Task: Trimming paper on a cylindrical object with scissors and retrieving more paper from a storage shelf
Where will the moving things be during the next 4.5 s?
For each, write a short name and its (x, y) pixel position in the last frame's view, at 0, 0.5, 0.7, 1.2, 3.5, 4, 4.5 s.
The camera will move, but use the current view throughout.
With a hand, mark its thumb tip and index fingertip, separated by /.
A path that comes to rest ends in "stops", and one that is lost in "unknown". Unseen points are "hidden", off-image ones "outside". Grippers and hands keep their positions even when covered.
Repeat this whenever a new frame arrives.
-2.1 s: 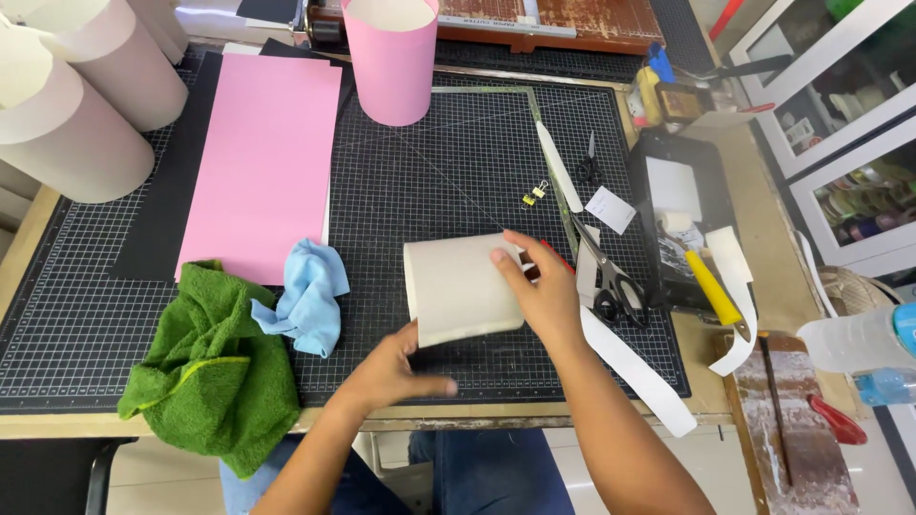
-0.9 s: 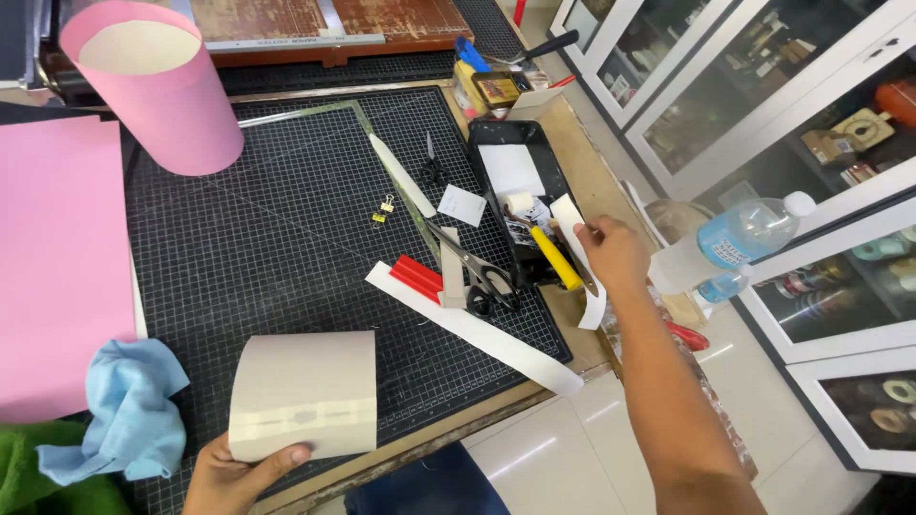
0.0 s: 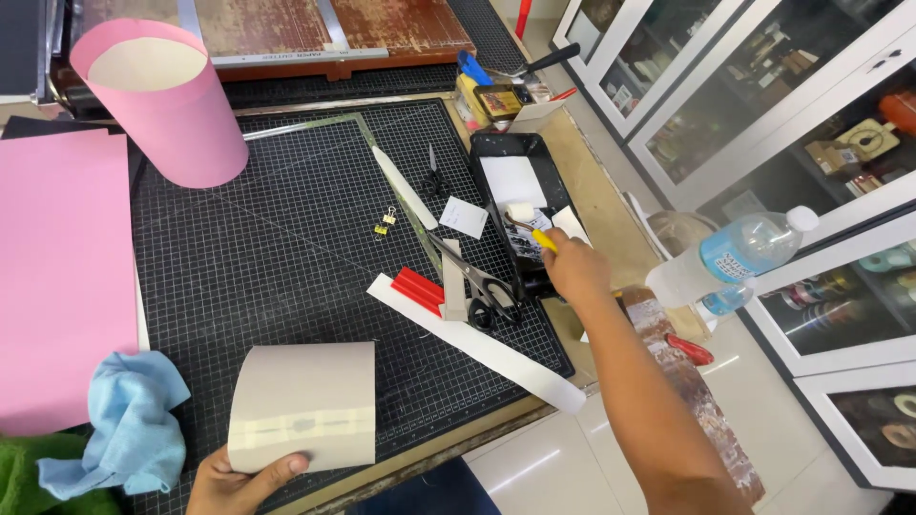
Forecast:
beige cardboard cylinder: (303, 406) (308, 410) (313, 410) (238, 366) hidden hidden hidden
yellow-handled glue roller: (541, 237) (557, 247) (547, 249) (546, 272) stops
left hand: (302, 462)/(295, 428) (309, 470)/(299, 436) (327, 481)/(319, 453) (293, 415)/(284, 396) unknown
right hand: (547, 249)/(550, 233) (563, 258)/(561, 243) (549, 262)/(551, 241) (509, 316)/(509, 304) unknown

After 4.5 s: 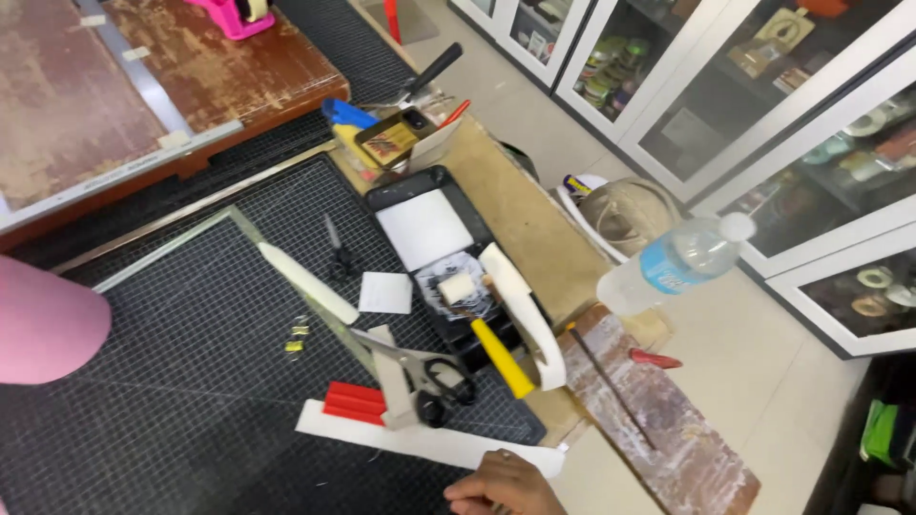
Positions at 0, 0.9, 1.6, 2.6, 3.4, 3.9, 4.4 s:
curled white paper strip: (527, 313) (538, 317) (541, 302) (653, 332) (903, 173) (814, 100) (729, 67)
small wooden-handled brush: hidden hidden (523, 320) (539, 331) hidden hidden hidden
left hand: (197, 470)/(198, 477) outside outside (624, 352)/(595, 359) (547, 320)/(538, 327) (816, 194)/(806, 190) (746, 65)/(745, 66)
right hand: (454, 503)/(452, 492) (530, 301)/(540, 280) (542, 291)/(548, 289) (669, 325)/(669, 313) outside (834, 95)/(835, 85) (755, 55)/(742, 52)

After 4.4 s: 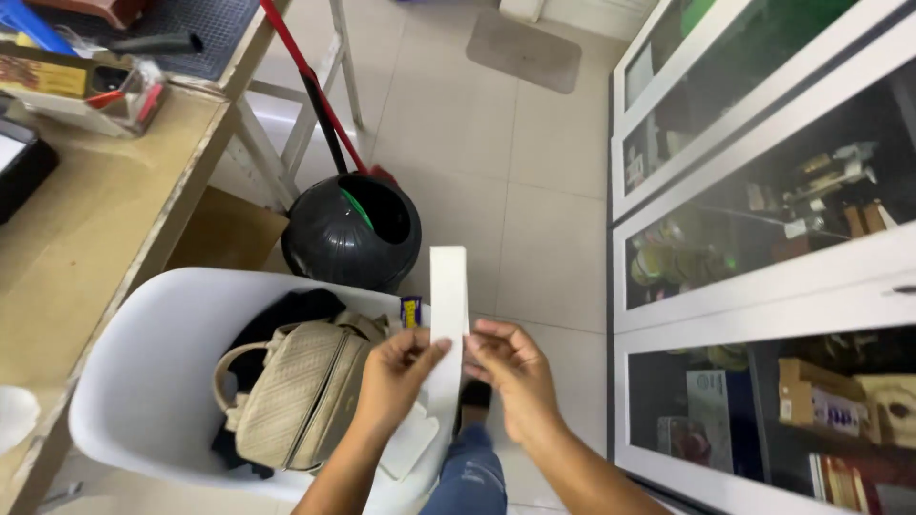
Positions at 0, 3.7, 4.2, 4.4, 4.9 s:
curled white paper strip: (447, 329) outside hidden hidden hidden
right hand: (472, 346)/(478, 328) outside outside outside outside

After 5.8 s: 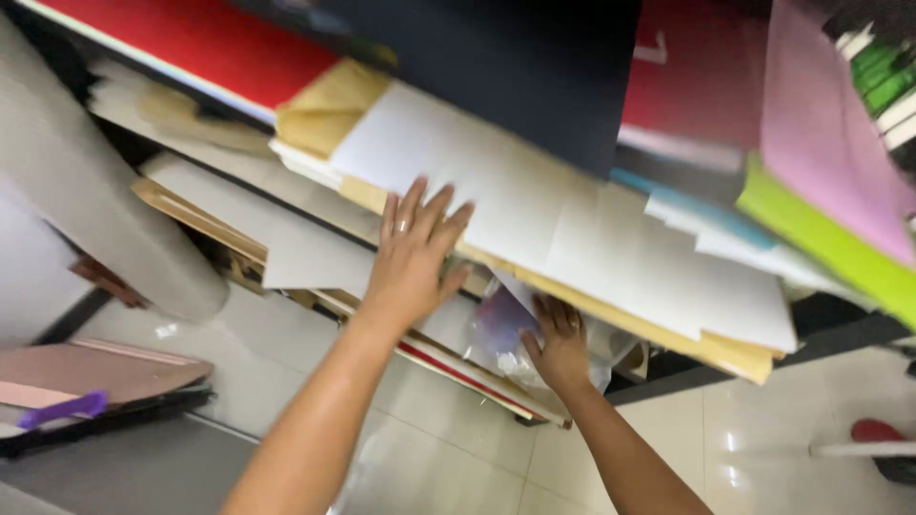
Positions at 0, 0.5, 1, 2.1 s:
white sheet with tan backing: hidden (586, 307) (587, 329) outside
left hand: (463, 272)/(472, 207) (474, 254)/(479, 200) (466, 246)/(473, 197) unknown
right hand: (521, 331)/(533, 297) (518, 318)/(535, 296) (527, 366)/(552, 330) outside

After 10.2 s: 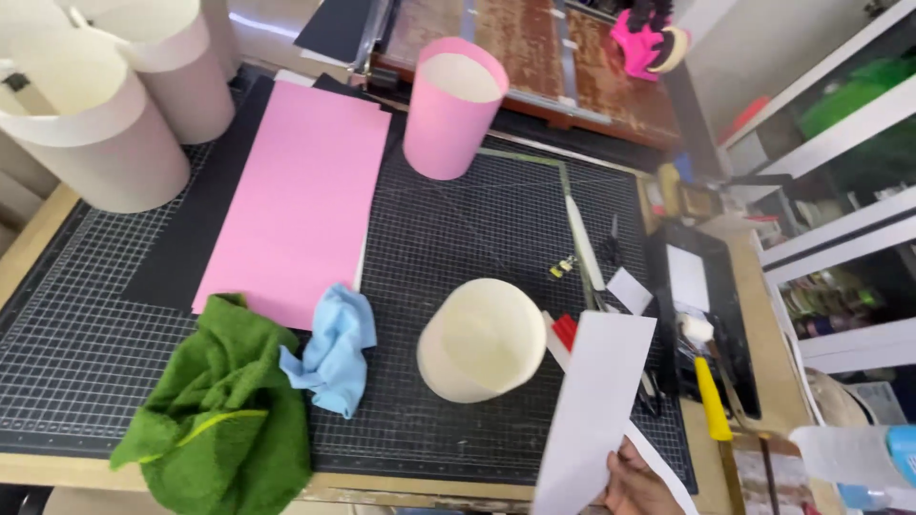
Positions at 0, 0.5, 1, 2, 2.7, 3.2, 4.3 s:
large black-handled scissors: hidden (643, 359) (656, 371) (686, 512) outside outside outside
white sheet with tan backing: (594, 412) (479, 479) (485, 444) (501, 353) (582, 380) (569, 368) (560, 421)
right hand: (608, 451)/(597, 417) (588, 514)/(575, 500) (639, 419)/(642, 401) outside outside outside outside

